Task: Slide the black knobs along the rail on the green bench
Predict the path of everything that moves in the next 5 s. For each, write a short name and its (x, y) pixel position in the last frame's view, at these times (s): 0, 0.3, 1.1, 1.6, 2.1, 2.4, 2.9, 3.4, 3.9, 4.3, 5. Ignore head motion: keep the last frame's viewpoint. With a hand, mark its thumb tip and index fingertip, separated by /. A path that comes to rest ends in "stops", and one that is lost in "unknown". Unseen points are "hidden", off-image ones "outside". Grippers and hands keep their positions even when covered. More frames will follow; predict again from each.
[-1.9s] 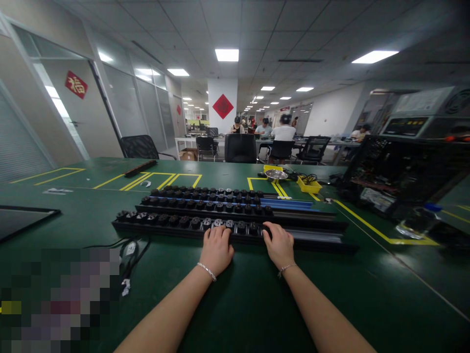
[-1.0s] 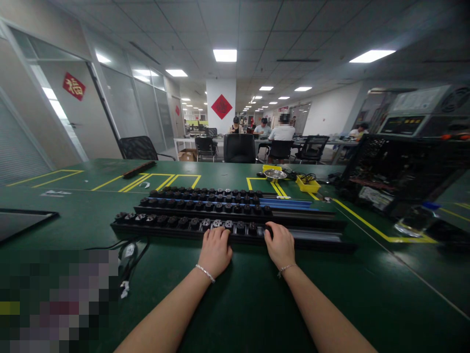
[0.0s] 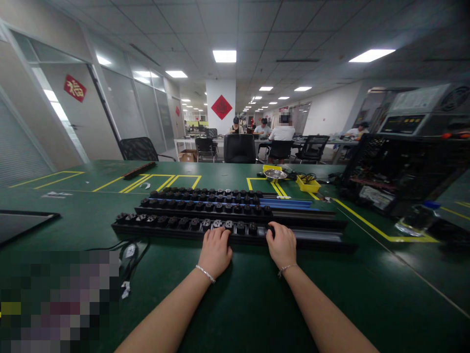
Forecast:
black knob: (272, 230) (273, 231) (275, 230) (277, 230) (277, 229) (277, 229) (278, 229) (278, 229) (279, 229) stops
right hand: (271, 231)/(269, 225) (273, 231)/(271, 225) (275, 231)/(273, 226) (276, 231)/(278, 221) (276, 231)/(279, 222) (276, 231)/(279, 222) (276, 231)/(278, 223) (277, 231)/(278, 223) (275, 231)/(279, 225) stops

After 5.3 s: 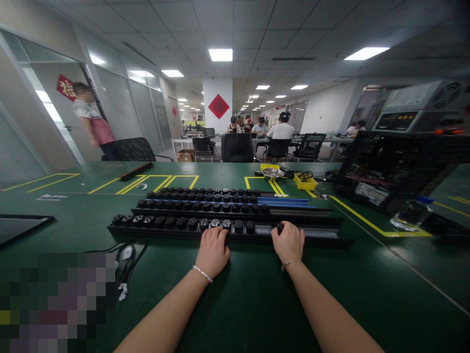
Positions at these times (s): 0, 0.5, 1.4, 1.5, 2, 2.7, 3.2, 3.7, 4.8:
black knob: (281, 227) (282, 227) (284, 228) (285, 228) (285, 229) (287, 228) (289, 228) (290, 228) (293, 228)
right hand: (277, 229)/(280, 224) (278, 229)/(281, 224) (281, 229)/(284, 226) (281, 229)/(284, 226) (283, 230)/(285, 225) (284, 230)/(287, 224) (286, 229)/(289, 224) stops

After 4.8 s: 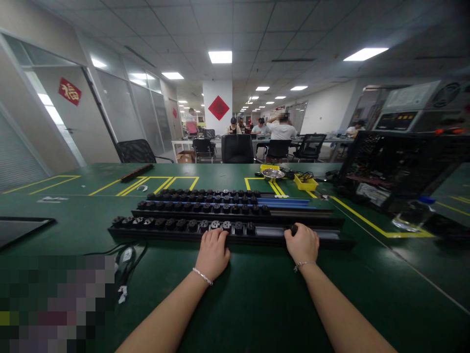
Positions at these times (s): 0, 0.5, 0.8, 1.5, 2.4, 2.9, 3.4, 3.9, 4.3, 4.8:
black knob: (294, 229) (295, 229) (296, 229) (297, 229) (299, 228) (300, 228) (302, 229) stops
right hand: (290, 230)/(293, 226) (291, 231)/(294, 226) (292, 231)/(295, 226) (293, 231)/(296, 226) (295, 230)/(298, 226) (296, 231)/(300, 227) stops

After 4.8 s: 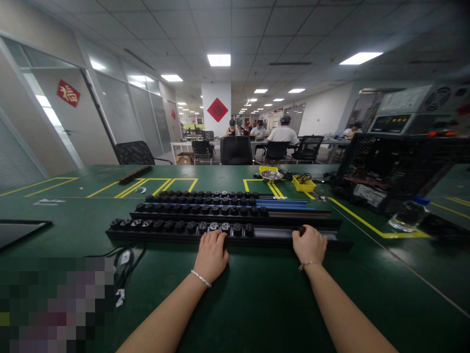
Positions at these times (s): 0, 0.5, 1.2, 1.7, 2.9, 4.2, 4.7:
black knob: (303, 230) (303, 231) (304, 230) (305, 231) (308, 231) (311, 232) (312, 232)
right hand: (298, 231)/(301, 228) (299, 232)/(302, 228) (300, 232)/(303, 228) (301, 232)/(304, 228) (303, 232)/(307, 229) (306, 232)/(310, 230) (307, 232)/(311, 229)

